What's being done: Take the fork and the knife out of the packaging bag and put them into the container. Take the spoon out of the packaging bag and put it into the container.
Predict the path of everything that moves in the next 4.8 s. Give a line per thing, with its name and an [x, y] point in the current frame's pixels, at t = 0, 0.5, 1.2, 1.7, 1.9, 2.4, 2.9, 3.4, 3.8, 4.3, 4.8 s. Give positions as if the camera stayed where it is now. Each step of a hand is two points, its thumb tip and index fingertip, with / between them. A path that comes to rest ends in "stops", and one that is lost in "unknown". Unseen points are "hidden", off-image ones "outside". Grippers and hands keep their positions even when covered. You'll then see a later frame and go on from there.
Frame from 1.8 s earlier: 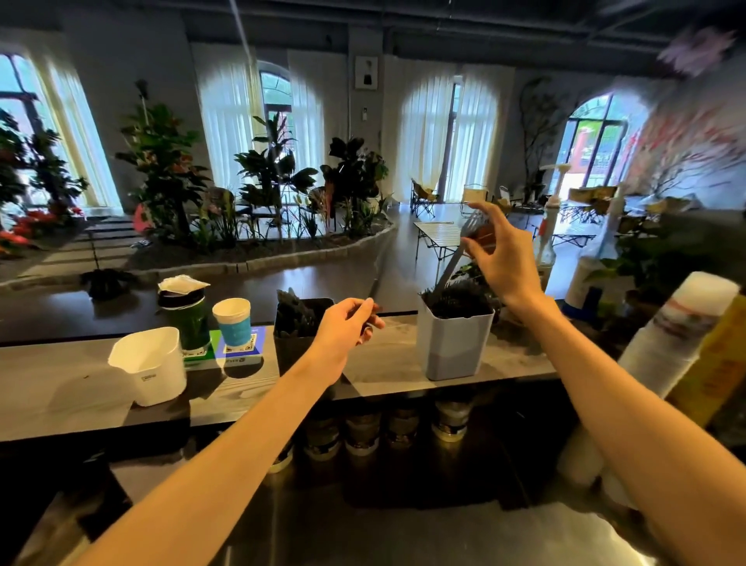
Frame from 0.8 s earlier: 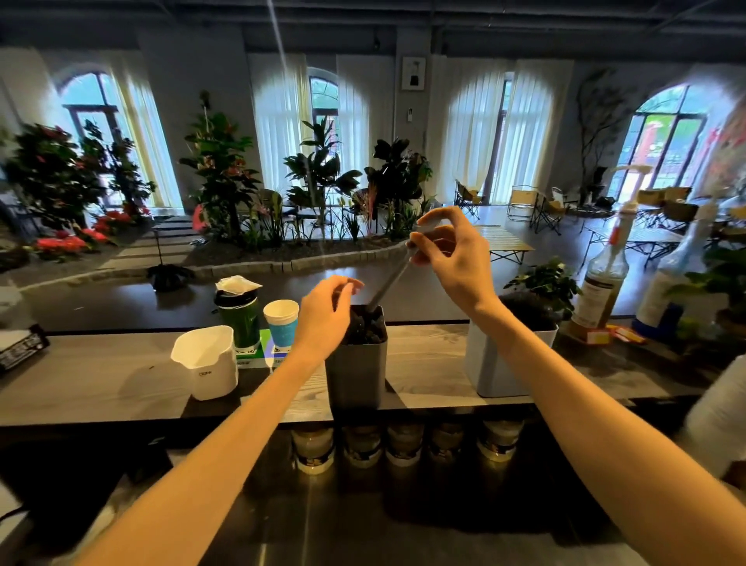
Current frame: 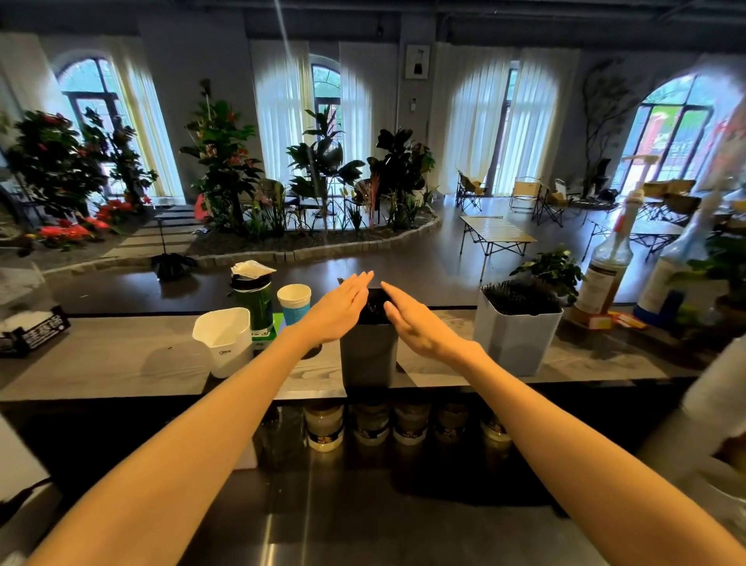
left hand: [365, 292]/[368, 274] [366, 429]/[364, 440] outside outside outside outside outside outside outside outside outside
right hand: [386, 304]/[385, 284] [413, 531]/[406, 554] outside outside outside outside outside outside outside outside outside

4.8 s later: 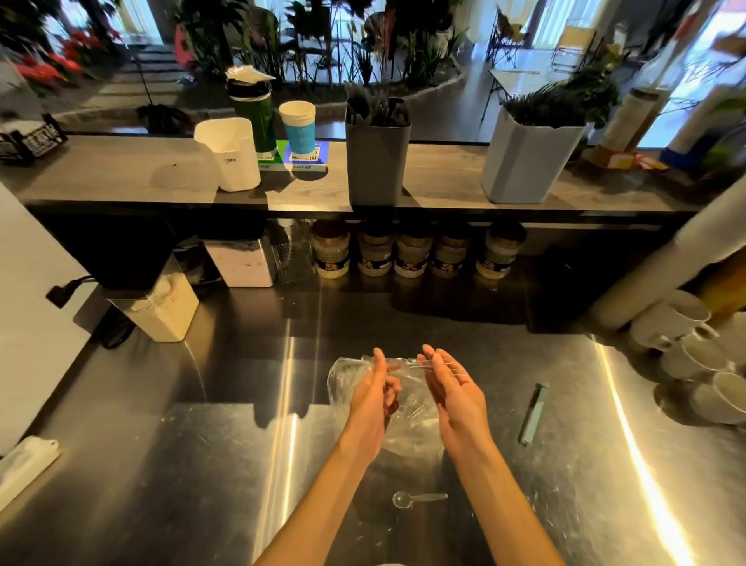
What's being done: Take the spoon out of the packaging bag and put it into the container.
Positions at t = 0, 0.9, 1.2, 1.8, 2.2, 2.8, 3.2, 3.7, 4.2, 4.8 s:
bunch of clear plastic spoons: [396, 366] [371, 395] [374, 403] [386, 407] [378, 375] [293, 230] [224, 114] [224, 141] hidden hidden
clear plastic spoon: [417, 499] [417, 505] [426, 494] [395, 402] hidden hidden hidden hidden hidden hidden
left hand: [384, 355]/[407, 376] [369, 378]/[384, 384] [376, 380]/[391, 385] [374, 369]/[412, 390] [363, 346]/[400, 388] [286, 222]/[308, 233] [216, 101]/[232, 111] [211, 131]/[214, 123] [192, 122]/[197, 121] [355, 360]/[355, 370]
right hand: [435, 360]/[433, 352] [425, 519]/[422, 503] [418, 493]/[414, 490] [391, 403]/[398, 389] [373, 371]/[374, 353] [276, 217]/[275, 204] [223, 96]/[222, 86] [231, 135]/[225, 127] [239, 141]/[229, 131] [388, 402]/[385, 409]

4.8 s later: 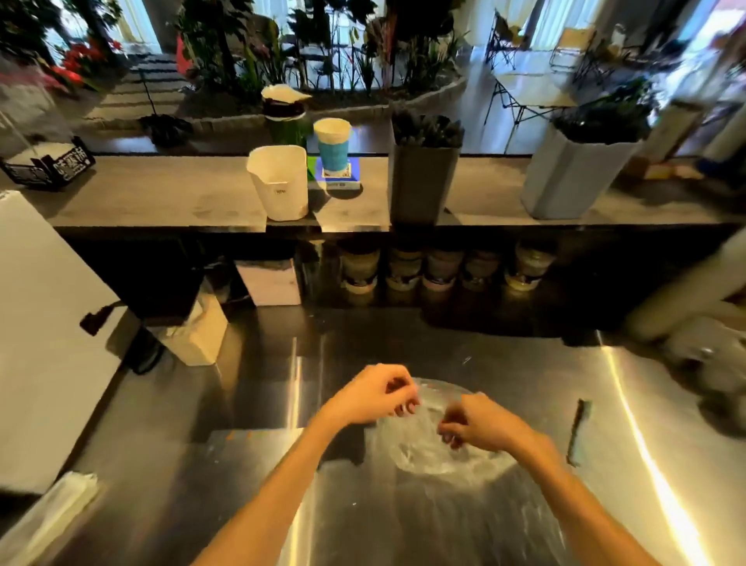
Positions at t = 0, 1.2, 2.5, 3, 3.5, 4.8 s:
bunch of clear plastic spoons: hidden [418, 433] [465, 411] [462, 405] [428, 399] [444, 400]
left hand: [415, 390]/[414, 400] [403, 442]/[407, 439] [484, 426]/[476, 399] [472, 415]/[481, 411] [445, 403]/[460, 405] [446, 390]/[469, 415]
right hand: [445, 430]/[442, 438] [430, 446]/[420, 438] [461, 398]/[458, 391] [470, 396]/[464, 387] [503, 370]/[506, 360] [515, 361]/[519, 352]

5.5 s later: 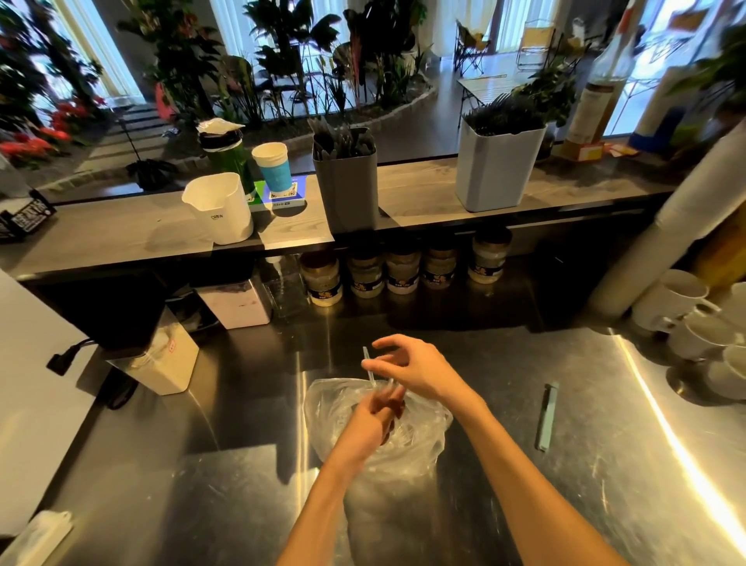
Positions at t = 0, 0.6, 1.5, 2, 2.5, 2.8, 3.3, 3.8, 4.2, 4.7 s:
bunch of clear plastic spoons: [380, 390] [359, 375] [343, 369] [349, 360] [358, 350] [348, 353] [236, 275] [173, 178] [188, 152] [204, 180]
left hand: [397, 395]/[403, 394] [356, 364]/[382, 382] [327, 347]/[347, 369] [349, 344]/[377, 358] [370, 348]/[384, 351] [359, 347]/[362, 368] [238, 273]/[272, 278] [178, 178]/[202, 190] [195, 160]/[208, 152] [219, 187]/[214, 180]
right hand: [365, 367]/[371, 349] [389, 356]/[394, 351] [374, 396]/[378, 391] [403, 355]/[394, 348] [382, 329]/[377, 322] [338, 325]/[339, 322] [284, 254]/[285, 249] [168, 190]/[195, 165] [169, 142]/[177, 136] [201, 178]/[205, 171]

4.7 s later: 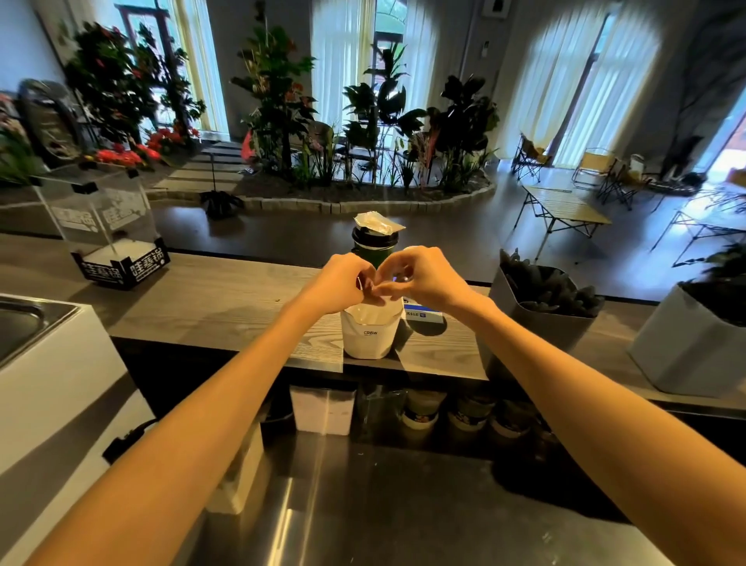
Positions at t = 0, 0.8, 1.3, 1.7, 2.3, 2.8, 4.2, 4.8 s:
left hand: [386, 302]/[378, 289] [376, 339]/[380, 328] outside outside outside outside outside outside
right hand: [376, 291]/[379, 282] [441, 360]/[438, 332] outside outside outside outside outside outside

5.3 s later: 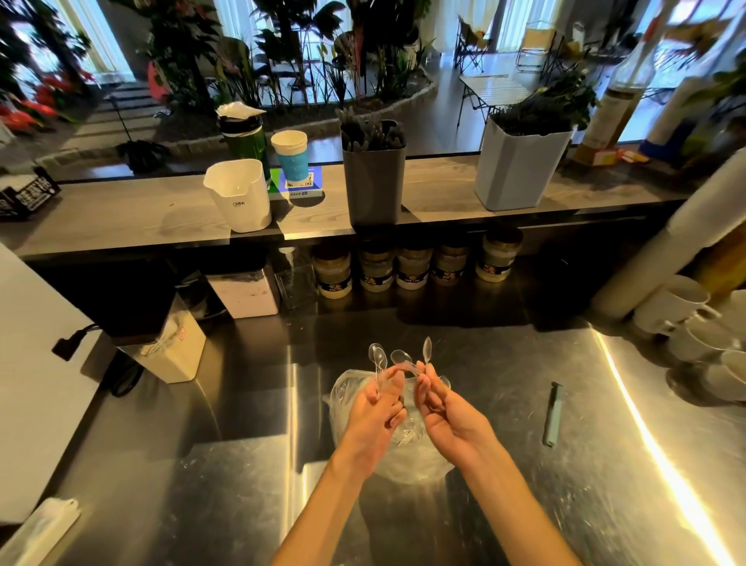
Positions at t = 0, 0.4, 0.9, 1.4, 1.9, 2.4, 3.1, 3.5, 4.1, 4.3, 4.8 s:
bunch of clear plastic spoons: [384, 370] [381, 363] [354, 364] [382, 365] [359, 344] [319, 313] [269, 247] [248, 195] [228, 156] hidden hidden
left hand: [404, 374]/[412, 370] [384, 368]/[406, 368] [359, 356]/[382, 374] [386, 370]/[404, 383] [367, 348]/[381, 358] [328, 316]/[347, 318] [285, 250]/[294, 248] [271, 211]/[274, 188] [241, 165]/[234, 156] [232, 179]/[230, 166] [236, 219]/[231, 209]
right hand: [426, 373]/[411, 368] [412, 383]/[400, 379] [410, 386]/[417, 377] [404, 369]/[418, 343] [375, 350]/[380, 321] [357, 320]/[371, 311] [260, 223]/[258, 223] [235, 184]/[238, 172] [232, 150]/[230, 138] [234, 178]/[235, 166] [276, 263]/[278, 261]

